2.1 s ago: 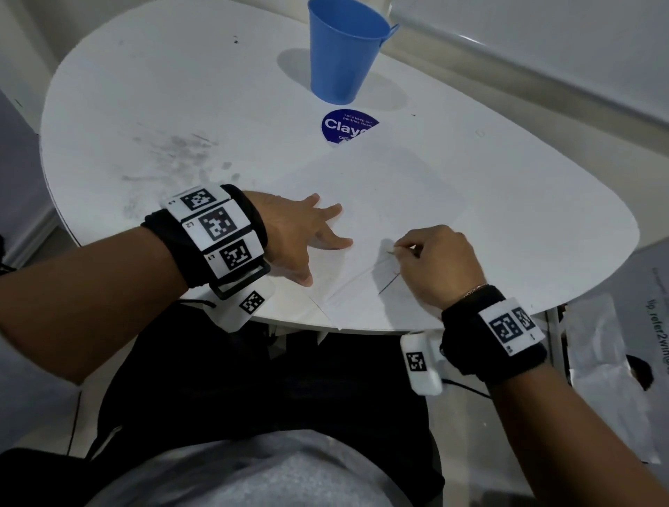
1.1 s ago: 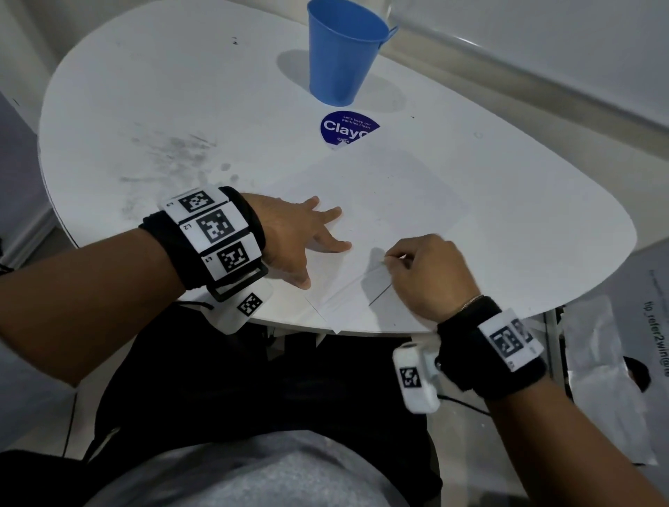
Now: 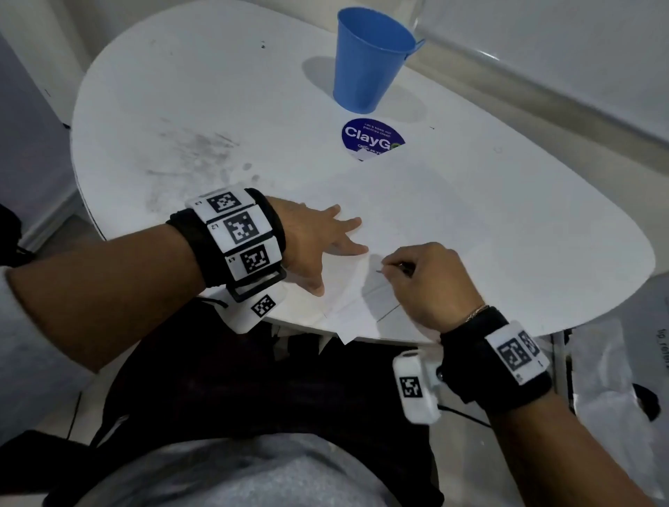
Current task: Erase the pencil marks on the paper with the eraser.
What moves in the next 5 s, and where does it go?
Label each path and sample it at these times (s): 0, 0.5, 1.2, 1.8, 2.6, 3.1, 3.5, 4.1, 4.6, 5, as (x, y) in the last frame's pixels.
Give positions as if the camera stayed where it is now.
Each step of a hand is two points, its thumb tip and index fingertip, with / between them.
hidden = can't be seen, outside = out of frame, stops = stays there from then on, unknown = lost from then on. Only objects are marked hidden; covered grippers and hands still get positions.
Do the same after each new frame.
small white and grey eraser: (383, 271) (384, 271) (357, 294) (350, 301) (353, 295) (346, 294) (350, 286) (369, 285) (372, 286) (397, 270)
left hand: (318, 285)/(366, 243) (317, 269)/(364, 239) (328, 283)/(366, 239) stops
right hand: (386, 264)/(380, 267) (387, 269)/(384, 275) (362, 290)/(355, 296) (356, 299)/(350, 310) (357, 293)/(352, 302) (350, 290)/(343, 299) (355, 282)/(346, 288) (373, 278)/(364, 287) (378, 281)/(369, 291) (399, 265)/(391, 275)

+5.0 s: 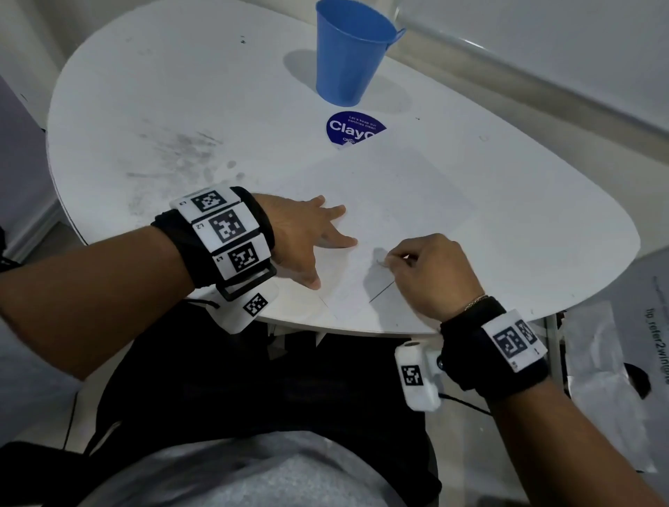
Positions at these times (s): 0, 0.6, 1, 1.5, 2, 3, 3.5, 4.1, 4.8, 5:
small white and grey eraser: (386, 261) (391, 258) (378, 268) (394, 260) (380, 270) (397, 262) (357, 284) (352, 287) (333, 301) (359, 279)
right hand: (388, 257)/(381, 267) (393, 252)/(386, 260) (381, 264)/(375, 273) (397, 253)/(391, 261) (386, 266)/(380, 274) (401, 255)/(393, 264) (360, 281)/(355, 291) (357, 282)/(351, 293) (341, 297)/(334, 306) (361, 273)/(355, 283)

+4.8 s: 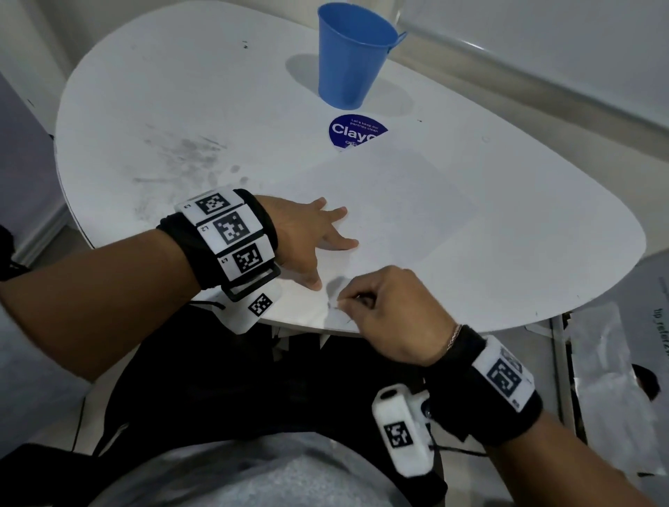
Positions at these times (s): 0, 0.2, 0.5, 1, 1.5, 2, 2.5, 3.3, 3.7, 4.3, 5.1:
small white and grey eraser: (337, 303) (362, 282) (354, 287) (355, 274) (342, 298) (368, 282) (357, 289) (375, 275) (369, 285) (370, 287) (402, 266)
right hand: (344, 299)/(337, 308) (364, 276)/(358, 285) (358, 281)/(352, 290) (356, 266)/(352, 276) (347, 294)/(343, 304) (370, 275)/(366, 285) (363, 285)/(361, 295) (378, 270)/(375, 280) (373, 280)/(370, 286) (374, 284)/(371, 295) (407, 260)/(398, 269)

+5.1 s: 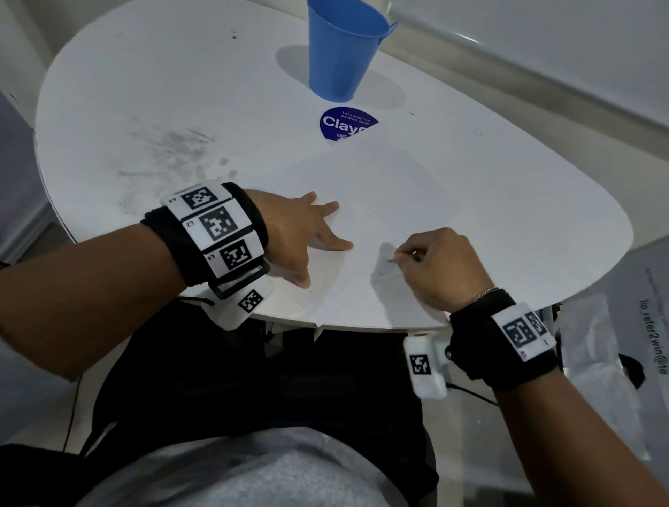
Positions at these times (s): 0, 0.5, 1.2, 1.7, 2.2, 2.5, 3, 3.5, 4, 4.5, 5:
small white and grey eraser: (394, 259) (379, 271) (386, 270) (386, 269) (377, 269) (366, 273) (380, 259) (343, 291) (360, 281) (375, 265) (362, 275)
right hand: (399, 254)/(390, 263) (388, 262)/(381, 272) (394, 263)/(386, 271) (397, 261)/(389, 271) (380, 264)/(376, 273) (369, 270)/(364, 280) (386, 254)/(377, 260) (351, 287)/(343, 294) (363, 276)/(357, 284) (379, 260)/(371, 266) (366, 272)/(362, 280)

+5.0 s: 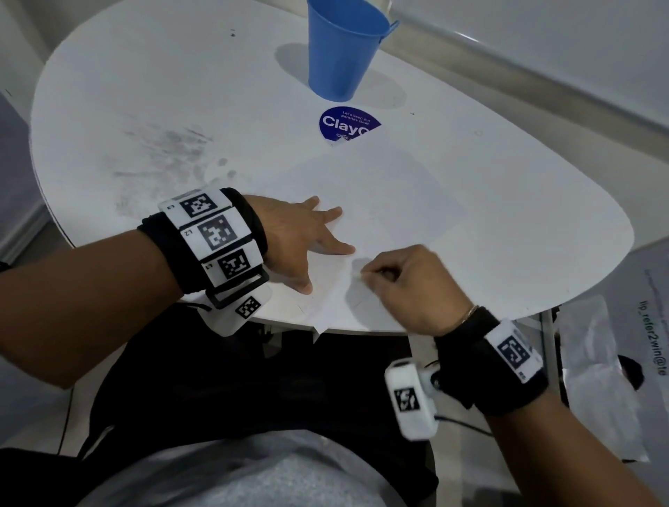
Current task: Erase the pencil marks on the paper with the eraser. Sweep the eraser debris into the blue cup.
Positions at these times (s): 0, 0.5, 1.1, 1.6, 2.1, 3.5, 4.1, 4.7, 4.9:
small white and grey eraser: (362, 277) (371, 263) (355, 268) (334, 285) (407, 249) (345, 292) (352, 289) (360, 280) (367, 274)
left hand: (307, 284)/(353, 244) (315, 290)/(358, 246) (318, 292)/(356, 240) (316, 293)/(357, 242) (317, 290)/(357, 241) (311, 290)/(350, 231) (313, 291)/(349, 231) (323, 293)/(344, 223) (327, 290)/(337, 226)
right hand: (366, 274)/(361, 282) (376, 254)/(368, 260) (362, 262)/(352, 265) (342, 281)/(334, 288) (408, 242)/(404, 249) (351, 290)/(345, 293) (355, 287)/(350, 297) (363, 274)/(355, 278) (373, 272)/(363, 273)

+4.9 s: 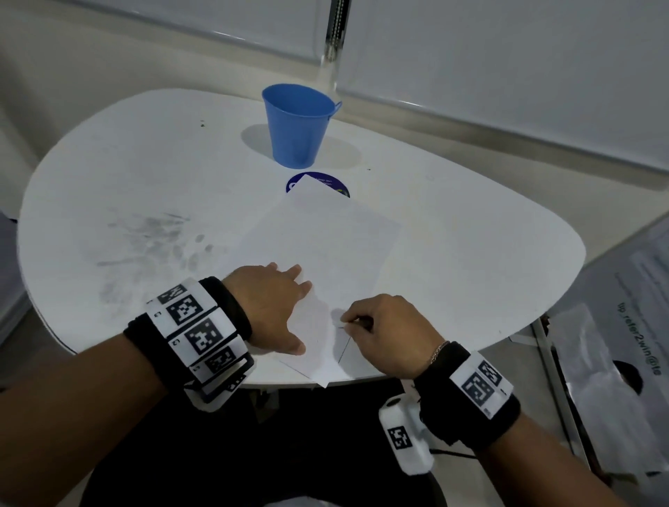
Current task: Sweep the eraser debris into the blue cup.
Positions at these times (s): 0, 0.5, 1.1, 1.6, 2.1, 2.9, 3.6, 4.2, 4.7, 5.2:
small white and grey eraser: (343, 324) (335, 315) (315, 280) (353, 216) (361, 214) (357, 220) stops
white sheet of paper: (311, 275) (295, 276) (293, 272) (290, 273) (290, 273) (285, 276) (281, 289) (285, 286) (282, 287) (266, 274)
left hand: (307, 346)/(311, 282) (299, 297)/(307, 275) (288, 248)/(286, 250) (280, 228)/(265, 245) (263, 187)/(253, 213) (220, 240)/(240, 226) (215, 271)/(235, 226) (216, 274)/(235, 230) (214, 277)/(230, 235) (197, 268)/(205, 225)
right hand: (348, 321)/(340, 323) (336, 312)/(335, 311) (309, 273)/(307, 277) (355, 214)/(359, 212) (361, 204)/(367, 213) (353, 240)/(353, 253) (268, 225)/(304, 206) (250, 215)/(288, 199) (214, 256)/(249, 225) (211, 231)/(241, 210)

